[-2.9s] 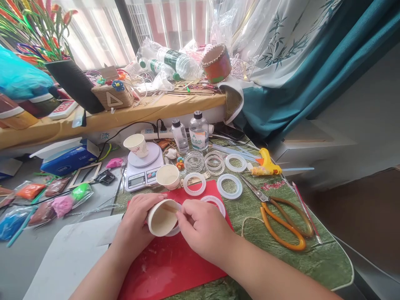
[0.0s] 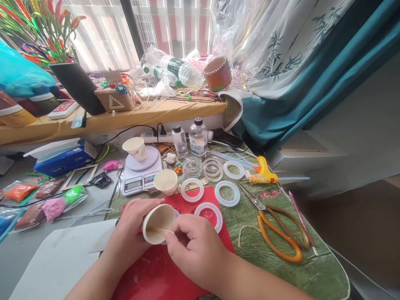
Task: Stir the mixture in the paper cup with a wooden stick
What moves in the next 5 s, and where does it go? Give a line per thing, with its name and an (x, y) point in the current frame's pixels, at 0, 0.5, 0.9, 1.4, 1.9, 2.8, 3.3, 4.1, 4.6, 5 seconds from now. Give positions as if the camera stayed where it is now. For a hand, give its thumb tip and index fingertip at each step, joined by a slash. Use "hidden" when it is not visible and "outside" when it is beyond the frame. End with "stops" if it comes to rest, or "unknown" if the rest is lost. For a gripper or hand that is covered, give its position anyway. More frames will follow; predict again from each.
wooden stir stick: (159, 230) (169, 216) (171, 212) (163, 223) (170, 218) (160, 232) (163, 219) (167, 222) (167, 221) (169, 213)
right hand: (169, 237)/(181, 246) (177, 223)/(185, 235) (181, 218)/(189, 232) (176, 224)/(184, 236) (179, 222)/(189, 232) (172, 237)/(186, 250) (177, 223)/(187, 237) (177, 225)/(186, 234) stops

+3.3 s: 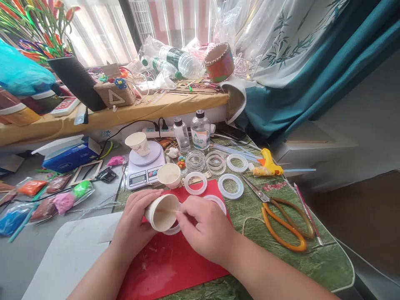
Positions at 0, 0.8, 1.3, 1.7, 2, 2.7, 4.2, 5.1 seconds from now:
wooden stir stick: (167, 211) (171, 214) (171, 212) (172, 205) (171, 215) (173, 206) (173, 210) (173, 215)

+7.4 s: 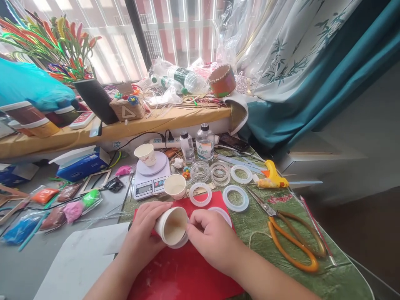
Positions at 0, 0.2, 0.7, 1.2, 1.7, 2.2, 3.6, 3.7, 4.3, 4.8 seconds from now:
left hand: (172, 224)/(172, 207) (172, 224)/(172, 206) (173, 228)/(173, 209) (178, 237)/(173, 211) (177, 231)/(172, 209) (173, 227)/(173, 208) (172, 225)/(167, 208) (173, 226)/(167, 207) stops
right hand: (185, 229)/(195, 237) (185, 231)/(194, 240) (187, 220)/(194, 235) (187, 227)/(198, 238) (186, 227)/(197, 237) (187, 226)/(197, 238) (186, 235)/(196, 248) (186, 233)/(197, 247) stops

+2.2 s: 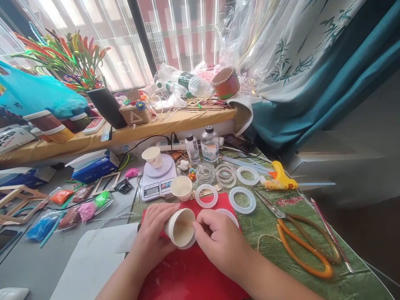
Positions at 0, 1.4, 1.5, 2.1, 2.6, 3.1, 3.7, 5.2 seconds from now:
wooden stir stick: (187, 223) (185, 228) (183, 228) (188, 222) (187, 226) (186, 230) stops
right hand: (195, 226)/(205, 238) (194, 235)/(205, 248) (194, 234)/(205, 247) (195, 229)/(205, 241) (194, 232)/(205, 244) (194, 230)/(205, 242) stops

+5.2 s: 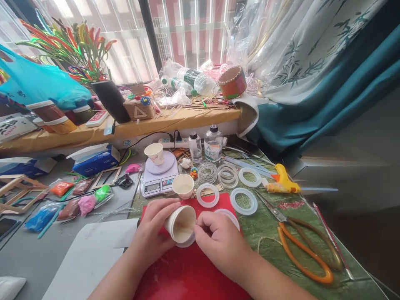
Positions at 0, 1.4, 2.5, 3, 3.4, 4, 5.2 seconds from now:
wooden stir stick: (187, 228) (190, 221) (189, 221) (190, 224) (190, 224) (190, 223) (190, 217)

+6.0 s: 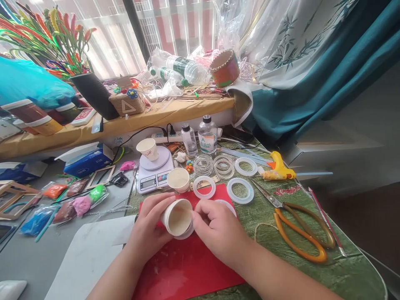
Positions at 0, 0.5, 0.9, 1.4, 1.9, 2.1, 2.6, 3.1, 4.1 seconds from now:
wooden stir stick: (186, 212) (180, 225) (184, 219) (185, 219) (185, 217) (187, 216) (187, 211) (184, 220) (184, 218)
right hand: (192, 217)/(202, 228) (189, 225)/(200, 234) (190, 224)/(201, 233) stops

